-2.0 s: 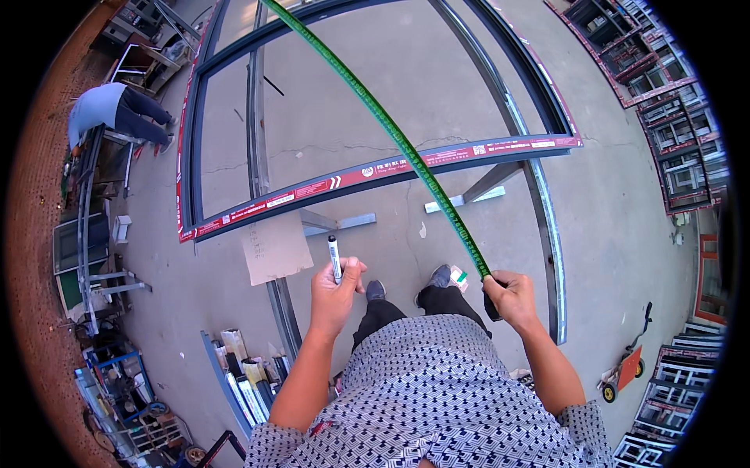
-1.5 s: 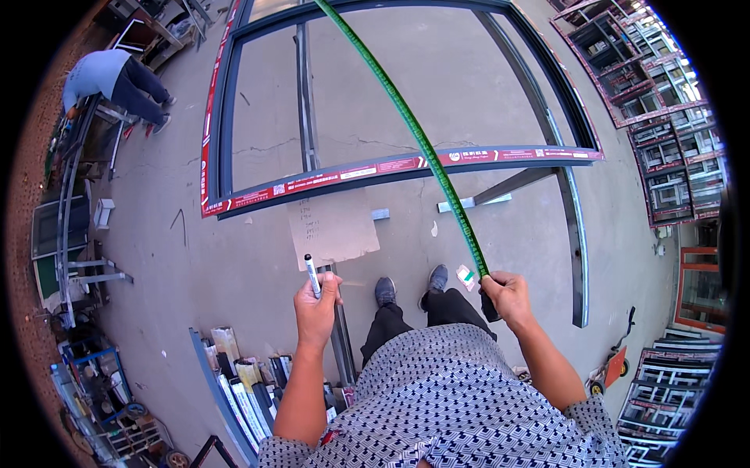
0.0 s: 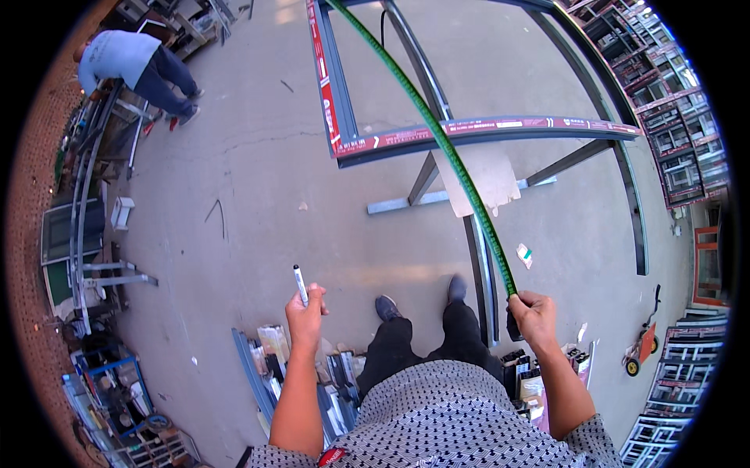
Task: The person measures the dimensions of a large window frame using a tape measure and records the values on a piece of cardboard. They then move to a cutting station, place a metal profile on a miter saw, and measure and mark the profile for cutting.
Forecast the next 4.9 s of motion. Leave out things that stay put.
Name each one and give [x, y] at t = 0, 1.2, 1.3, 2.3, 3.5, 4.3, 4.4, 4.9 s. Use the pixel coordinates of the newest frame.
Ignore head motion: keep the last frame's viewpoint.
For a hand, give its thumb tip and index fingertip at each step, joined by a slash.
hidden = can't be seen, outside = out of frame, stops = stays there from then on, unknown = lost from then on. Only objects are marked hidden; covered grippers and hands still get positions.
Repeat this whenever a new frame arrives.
green tape measure with black case: [450, 152] [391, 130] [392, 131] [352, 100] [345, 123] [339, 128] [337, 126] [334, 113]
white marker pen: [301, 284] [312, 72] [315, 67] [336, 32] [324, 21] [316, 15] [316, 15] [305, 14]
left hand: [316, 285]/[322, 292] [317, 75]/[314, 88] [321, 70]/[318, 82] [339, 45]/[334, 49] [327, 38]/[321, 40] [318, 32]/[313, 34] [318, 31]/[313, 33] [313, 25]/[307, 32]
right hand: [514, 297]/[514, 311] [414, 276]/[417, 289] [410, 280]/[413, 293] [397, 306]/[399, 320] [382, 285]/[384, 294] [375, 279]/[378, 292] [374, 277]/[376, 292] [372, 272]/[373, 287]

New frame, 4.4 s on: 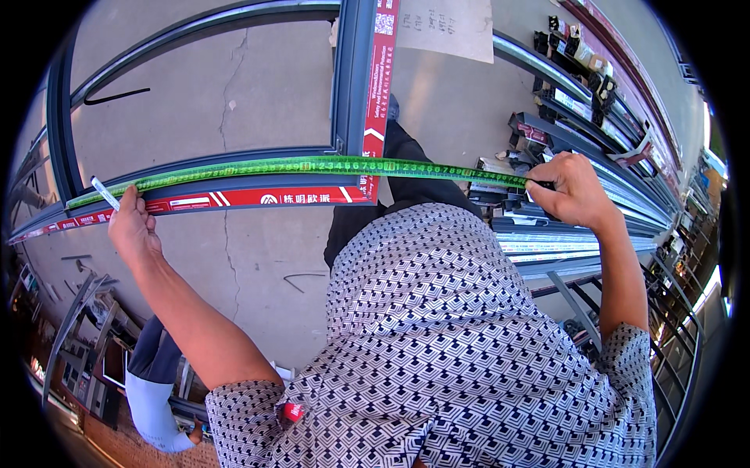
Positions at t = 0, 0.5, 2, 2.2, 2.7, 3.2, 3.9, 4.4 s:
green tape measure with black case: [334, 165] [315, 169] [83, 93] [76, 95] [151, 112] [164, 212] [211, 254] [218, 255]
white marker pen: [105, 193] [106, 213] [333, 142] [339, 134] [475, 46] [477, 2] [438, 28] [432, 32]
left hand: [130, 183]/[133, 190] [122, 195]/[132, 201] [359, 148]/[360, 155] [358, 143]/[354, 165] [350, 154]/[351, 173] [321, 169]/[336, 184] [360, 174]/[378, 188] [360, 177]/[378, 190]
right hand: [536, 186]/[542, 187] [535, 188]/[541, 190] [328, 142]/[336, 143] [339, 123]/[339, 130] [503, 35]/[489, 28] outside [422, 37]/[415, 36] [421, 44]/[413, 40]

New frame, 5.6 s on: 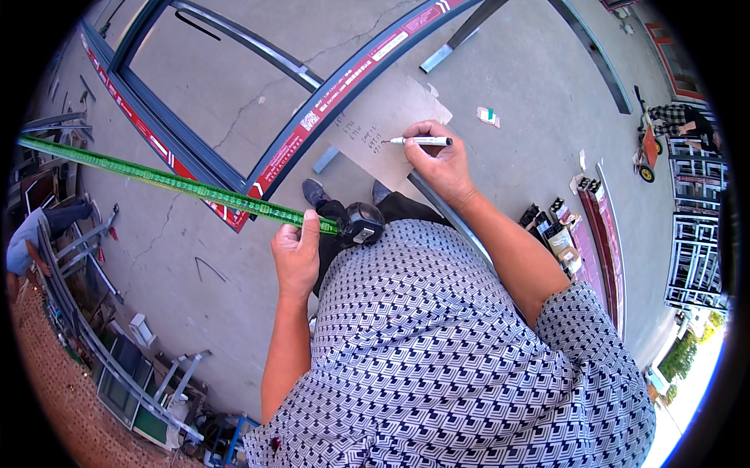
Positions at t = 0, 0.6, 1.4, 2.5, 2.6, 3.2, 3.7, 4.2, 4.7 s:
white marker pen: [421, 140] [420, 144] [418, 146] [419, 147] [417, 148] [409, 152] [407, 150] [423, 135] [413, 141]
right hand: [407, 144]/[406, 139] [406, 146]/[405, 141] [404, 150]/[403, 145] [405, 150]/[405, 145] [402, 153]/[402, 148] [397, 157]/[397, 150] [396, 156]/[395, 149] [410, 139]/[410, 133] [399, 145]/[400, 141]

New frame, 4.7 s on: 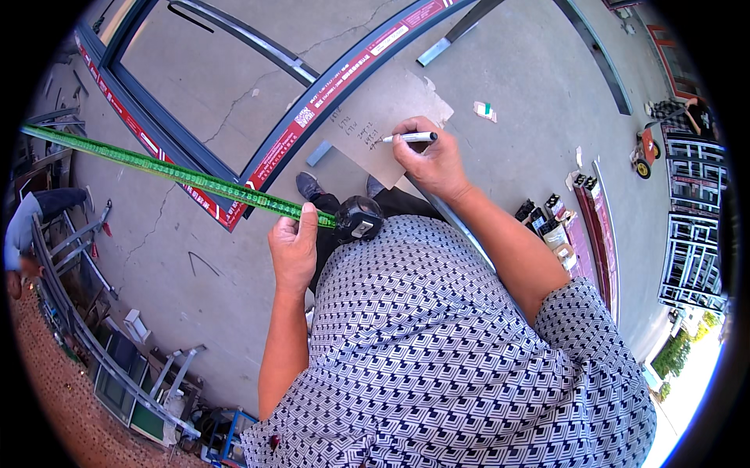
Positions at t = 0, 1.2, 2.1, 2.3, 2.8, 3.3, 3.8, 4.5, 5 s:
white marker pen: [410, 137] [414, 148] [417, 147] [417, 147] [416, 145] [421, 145] [420, 144] [422, 144] [428, 143]
right hand: [396, 141]/[397, 137] [400, 153]/[400, 150] [402, 153]/[402, 148] [403, 152]/[403, 148] [402, 151]/[401, 147] [404, 150]/[404, 148] [406, 148]/[406, 145] stops

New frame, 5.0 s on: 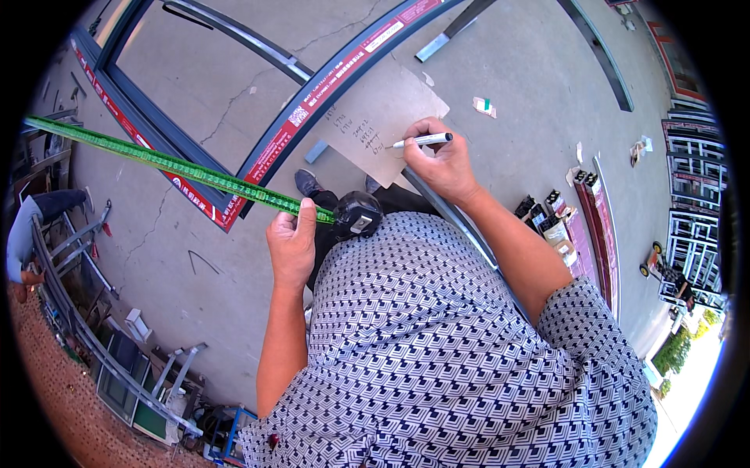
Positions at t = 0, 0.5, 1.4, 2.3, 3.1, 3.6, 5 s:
green tape measure with black case: [205, 175] [203, 174] [201, 175] [190, 166] [172, 85] [180, 113] [326, 161]
white marker pen: [423, 139] [401, 136] [392, 127] [418, 126] [324, 202] [361, 218] [503, 332]
left hand: [309, 199]/[312, 217] [310, 199]/[313, 217] [307, 200]/[311, 216] [292, 189]/[296, 208] [279, 180]/[285, 194] [300, 201]/[305, 213] [262, 113]/[256, 130]
right hand: [406, 143]/[406, 140] [385, 142]/[386, 136] [378, 132]/[378, 126] [401, 120]/[400, 116] [286, 227]/[303, 196] [337, 242]/[336, 228] [484, 340]/[485, 345]

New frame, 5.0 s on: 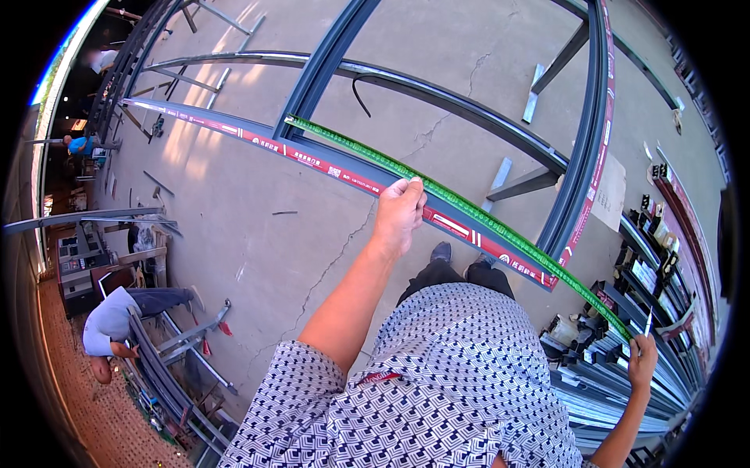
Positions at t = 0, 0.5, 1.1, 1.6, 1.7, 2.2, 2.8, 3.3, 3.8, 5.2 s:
green tape measure with black case: [475, 213] [469, 217] [482, 229] [481, 230] [481, 225] [475, 232] [469, 226] [511, 243] [548, 260] [570, 278]
white marker pen: [648, 324] [652, 316] [644, 318] [640, 318] [639, 318] [638, 318] [639, 320] [646, 332] [659, 341] [665, 393]
left hand: [419, 178]/[417, 192] [409, 184]/[407, 196] [392, 179]/[391, 189] [373, 174]/[373, 178] [379, 170]/[375, 166] [397, 182]/[396, 178] [387, 183]/[387, 183] [385, 181]/[382, 181] [381, 181]/[377, 181] [382, 182]/[372, 183]
right hand: [635, 342]/[637, 346] [638, 335]/[640, 338] [631, 337]/[632, 339] [627, 338]/[630, 340] [626, 336]/[629, 339] [626, 337]/[629, 340] [626, 339]/[628, 344] [633, 355]/[636, 358] [644, 368]/[649, 372] [646, 422]/[648, 412]

